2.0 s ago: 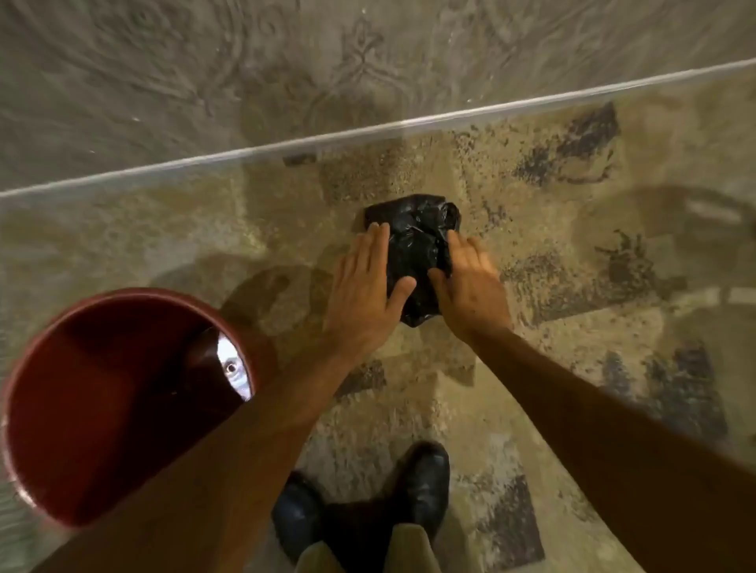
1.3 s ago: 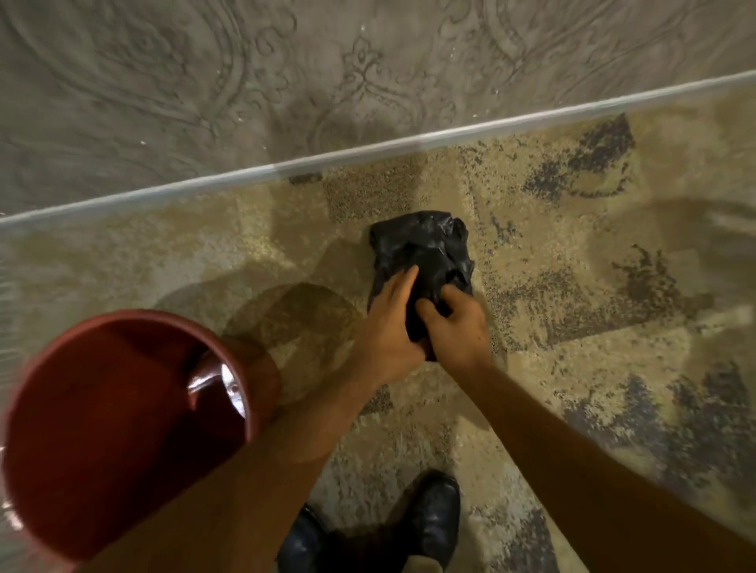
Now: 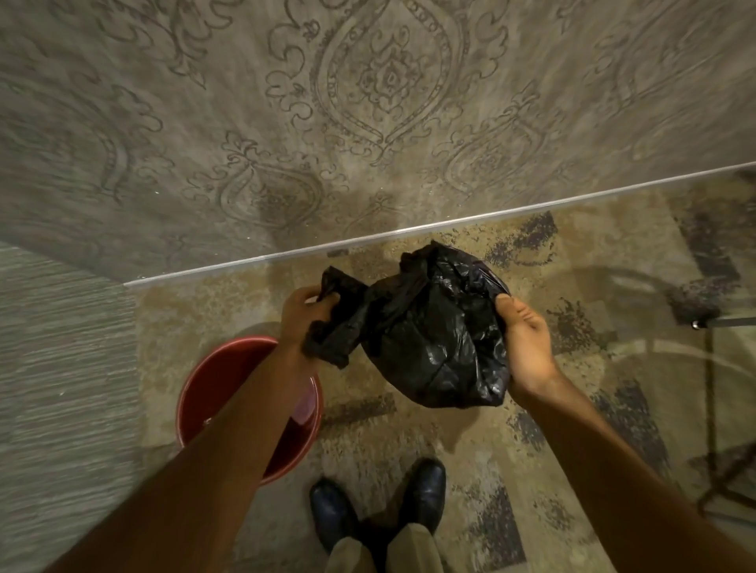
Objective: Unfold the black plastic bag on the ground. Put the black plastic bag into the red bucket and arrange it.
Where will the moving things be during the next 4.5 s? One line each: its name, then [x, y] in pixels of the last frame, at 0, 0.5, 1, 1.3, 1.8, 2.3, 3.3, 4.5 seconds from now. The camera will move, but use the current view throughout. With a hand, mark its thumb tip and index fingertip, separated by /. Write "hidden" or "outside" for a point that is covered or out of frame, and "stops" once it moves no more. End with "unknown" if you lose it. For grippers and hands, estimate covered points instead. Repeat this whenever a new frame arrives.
black plastic bag: [425, 327] [458, 352] [447, 305] [408, 304] [402, 317] [433, 300] [452, 307] [372, 376]
left hand: [337, 296]/[330, 292] [391, 339]/[402, 323] [465, 262]/[446, 280] [363, 245]/[367, 249] [382, 280]/[405, 288] [369, 281]/[352, 278] [529, 403]/[487, 312] [335, 334]/[298, 263]
right hand: [495, 298]/[478, 305] [507, 290]/[496, 287] [438, 328]/[443, 335] [449, 370]/[441, 361] [421, 298]/[449, 239] [510, 252]/[501, 245] [489, 275]/[470, 254] [337, 349]/[350, 331]

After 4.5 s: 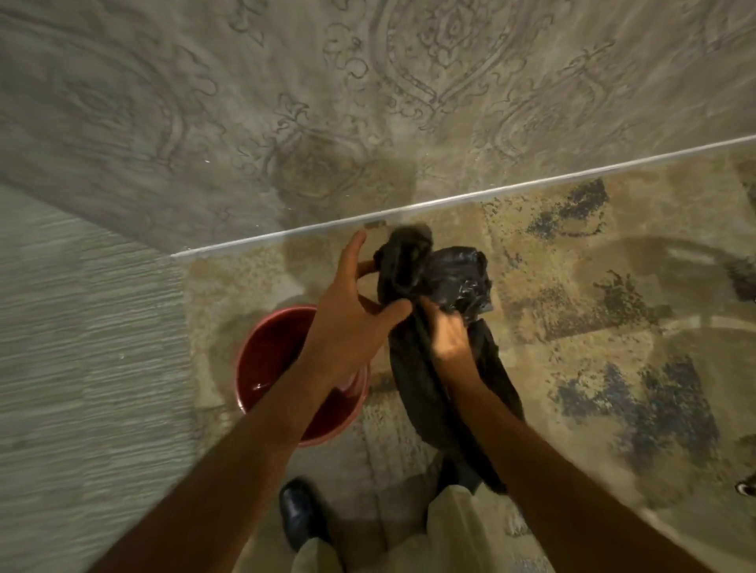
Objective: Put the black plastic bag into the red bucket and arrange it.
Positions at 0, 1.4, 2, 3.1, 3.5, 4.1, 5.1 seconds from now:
black plastic bag: [439, 343] [272, 417] [305, 362] [295, 381] [306, 407] [316, 398] [305, 373]
red bucket: [300, 375] [300, 375] [300, 375] [287, 393] [294, 419] [304, 410] [290, 387]
left hand: [403, 300]/[364, 229] [230, 384]/[253, 364] [255, 330]/[264, 305] [223, 405]/[232, 410] [242, 452]/[253, 460] [250, 448]/[254, 450] [270, 452]/[285, 440]
right hand: [401, 317]/[407, 300] [324, 378]/[328, 370] [356, 325]/[348, 325] [361, 365]/[362, 369] [366, 406]/[362, 412] [384, 413]/[376, 412] [354, 423]/[349, 419]

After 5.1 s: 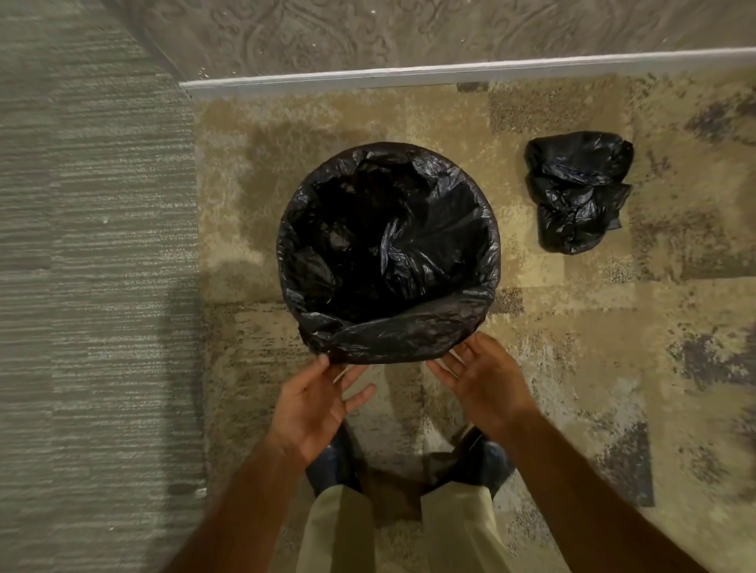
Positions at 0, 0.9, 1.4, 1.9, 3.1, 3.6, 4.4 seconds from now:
black plastic bag: [389, 254] [388, 262] [389, 264] [394, 280] [393, 262] [385, 260] [384, 256]
left hand: [340, 356]/[353, 346] [250, 356]/[245, 322] [384, 261]/[397, 240] [368, 291]/[382, 261] [377, 238]/[388, 207] [372, 311]/[359, 304] [281, 264]/[286, 248]
right hand: [465, 336]/[451, 330] [531, 295]/[533, 269] [371, 321]/[385, 312] [389, 317]/[393, 310] [362, 326]/[379, 325] [454, 251]/[460, 202] [488, 249]/[480, 235]

